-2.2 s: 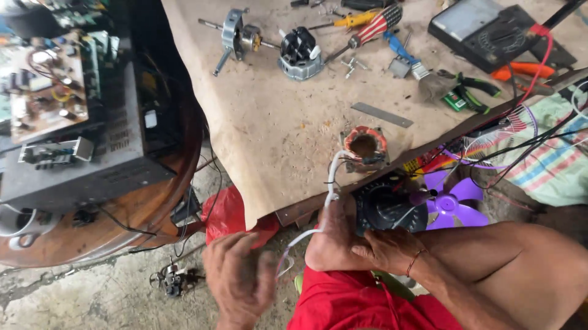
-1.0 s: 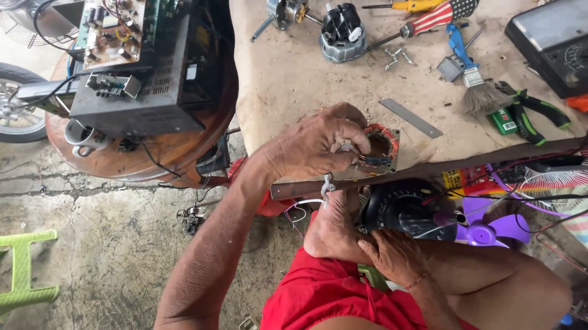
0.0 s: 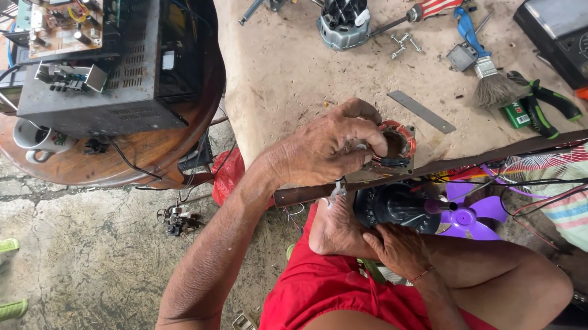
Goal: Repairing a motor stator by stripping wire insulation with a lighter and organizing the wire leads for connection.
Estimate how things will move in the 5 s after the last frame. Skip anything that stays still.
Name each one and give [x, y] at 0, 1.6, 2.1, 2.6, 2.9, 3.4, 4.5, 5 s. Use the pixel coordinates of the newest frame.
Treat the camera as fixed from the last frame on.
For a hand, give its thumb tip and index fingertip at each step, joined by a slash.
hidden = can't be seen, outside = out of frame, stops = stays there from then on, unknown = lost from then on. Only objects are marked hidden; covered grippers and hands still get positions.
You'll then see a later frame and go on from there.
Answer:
motor stator with copper windings and white cable: [391, 147] [377, 145] [377, 145] [376, 139] [379, 144] [369, 153] [383, 154] [381, 158]
right hand: [367, 237]/[377, 236] [369, 232]/[377, 229] [395, 188]/[412, 128] [382, 159]/[400, 129] [384, 171]/[403, 139] [412, 154]/[405, 145] [422, 157]/[416, 151] [425, 165]/[416, 150]

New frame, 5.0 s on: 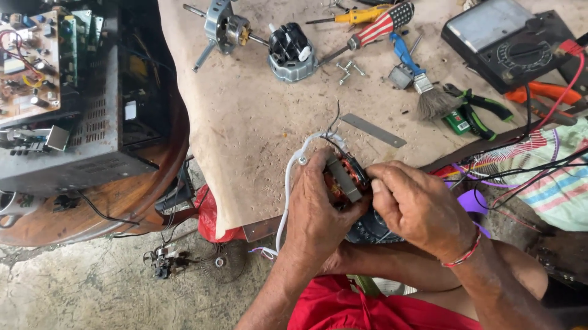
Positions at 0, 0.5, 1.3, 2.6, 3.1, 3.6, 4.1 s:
motor stator with copper windings and white cable: [345, 179] [347, 180] [347, 182] [336, 169] [335, 167] [337, 164] [336, 168]
green and black cutting pliers: [475, 108] [475, 108] [475, 108] [474, 103] [472, 103] [497, 108] [402, 173]
left hand: [364, 196]/[333, 154] [365, 190]/[329, 153] [369, 198]/[329, 155] [356, 187]/[317, 145] [352, 183]/[311, 141] [354, 180]/[321, 152] [359, 186]/[308, 147]
right hand: [377, 186]/[368, 173] [379, 182]/[369, 171] [383, 188]/[373, 178] [466, 120]/[487, 99] [474, 117]/[488, 99] [493, 121]/[507, 93] [407, 186]/[398, 149]

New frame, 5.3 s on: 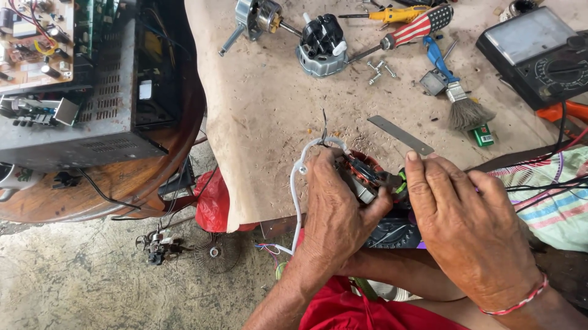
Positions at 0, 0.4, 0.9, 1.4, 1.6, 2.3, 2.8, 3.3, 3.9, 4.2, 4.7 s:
motor stator with copper windings and white cable: [362, 178] [363, 180] [343, 187] [344, 186] [349, 183] [344, 187] [338, 186] [340, 189] [347, 181] [351, 180] [364, 178]
green and black cutting pliers: [399, 186] [404, 194] [402, 213] [390, 215] [413, 213] [470, 98] [468, 110] [468, 110] [468, 110] [468, 110] [477, 107]
left hand: [382, 187]/[339, 152] [381, 197]/[346, 154] [367, 215]/[318, 157] [363, 216]/[316, 165] [368, 209]/[317, 158] [368, 206]/[317, 163] [372, 204]/[318, 165] [373, 211]/[327, 170] [369, 198]/[334, 158] [369, 196]/[336, 155] [398, 201]/[348, 146]
right hand: [422, 192]/[412, 154] [425, 198]/[413, 167] [420, 215]/[412, 183] [415, 216]/[401, 187] [429, 224]/[418, 182] [465, 111]/[482, 82] [411, 167]/[409, 153] [366, 197]/[357, 173] [369, 186]/[360, 165] [374, 181]/[367, 166] [468, 129]/[489, 85]

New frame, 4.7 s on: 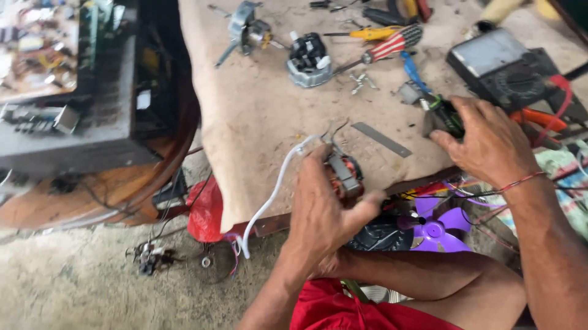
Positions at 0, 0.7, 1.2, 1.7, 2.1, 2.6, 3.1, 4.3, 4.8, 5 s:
motor stator with copper windings and white cable: [344, 177] [320, 174] [320, 179] [324, 180] [326, 181] [330, 183] [333, 180] [335, 184] [330, 181] [328, 186]
green and black cutting pliers: [445, 115] [471, 97] [377, 174] [354, 180] [351, 183] [358, 183] [359, 182] [376, 188] [376, 192] [409, 183]
left hand: [374, 197]/[329, 148] [349, 185]/[319, 153] [351, 189]/[313, 154] [353, 193]/[316, 154] [354, 195]/[319, 156] [359, 197]/[320, 154] [361, 194]/[320, 154] [363, 195]/[324, 158] [342, 199]/[330, 162] [342, 199]/[330, 165]
right hand: [439, 135]/[455, 96] [451, 113]/[475, 87] [397, 157]/[381, 139] [374, 167]/[359, 144] [376, 168]/[364, 146] [386, 171]/[373, 147] [389, 174]/[372, 146] [399, 176]/[389, 159] [395, 179]/[386, 163] [423, 180]/[416, 152]

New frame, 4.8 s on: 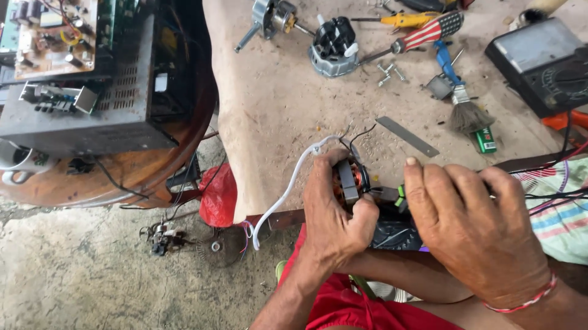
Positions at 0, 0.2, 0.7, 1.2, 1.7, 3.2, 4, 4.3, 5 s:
motor stator with copper windings and white cable: [349, 182] [347, 186] [347, 193] [336, 188] [340, 203] [318, 192] [337, 190] stops
green and black cutting pliers: [400, 197] [435, 189] [479, 162] [364, 211] [384, 185] [399, 131] [402, 135] stops
left hand: [361, 201]/[351, 161] [361, 201]/[350, 164] [337, 191]/[346, 162] [325, 202]/[346, 163] [316, 207]/[349, 168] [274, 188]/[309, 160] [296, 147]/[348, 155] [296, 148]/[349, 156] [290, 149]/[348, 160]
right hand: [419, 183]/[411, 166] [449, 185]/[444, 155] [478, 177]/[478, 140] [367, 210]/[359, 186] [377, 185]/[384, 167] [402, 135]/[416, 114] [404, 139]/[418, 118] stops

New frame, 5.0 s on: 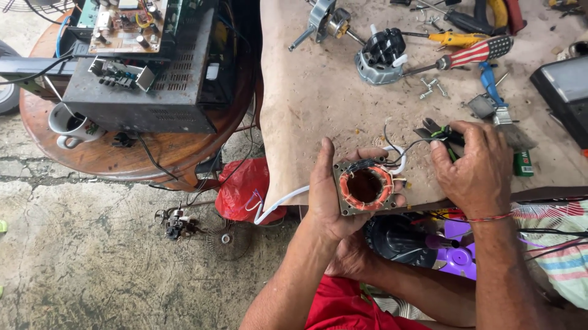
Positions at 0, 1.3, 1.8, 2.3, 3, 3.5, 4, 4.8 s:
motor stator with copper windings and white cable: [366, 186] [364, 180] [366, 142] [385, 148] [380, 153] [368, 155] [351, 164] [347, 154]
green and black cutting pliers: [443, 136] [445, 131] [484, 131] [471, 129] [486, 121] stops
green lighter: [522, 163] [522, 163] [522, 163] [522, 163] [512, 157] [436, 205] [387, 193] [360, 177]
left hand: [328, 139]/[383, 155] [310, 158]/[370, 152] [369, 159]/[359, 112] [401, 171]/[376, 117] [377, 139]/[380, 112] [343, 120]/[367, 114] [306, 131]/[350, 120] [342, 164]/[331, 105]
right hand: [437, 145]/[454, 127] [440, 142]/[454, 123] [551, 117]/[550, 110] [441, 148]/[447, 122] [507, 158]/[538, 131] [439, 217]/[431, 202] [398, 173]/[363, 198] [369, 154]/[346, 181]

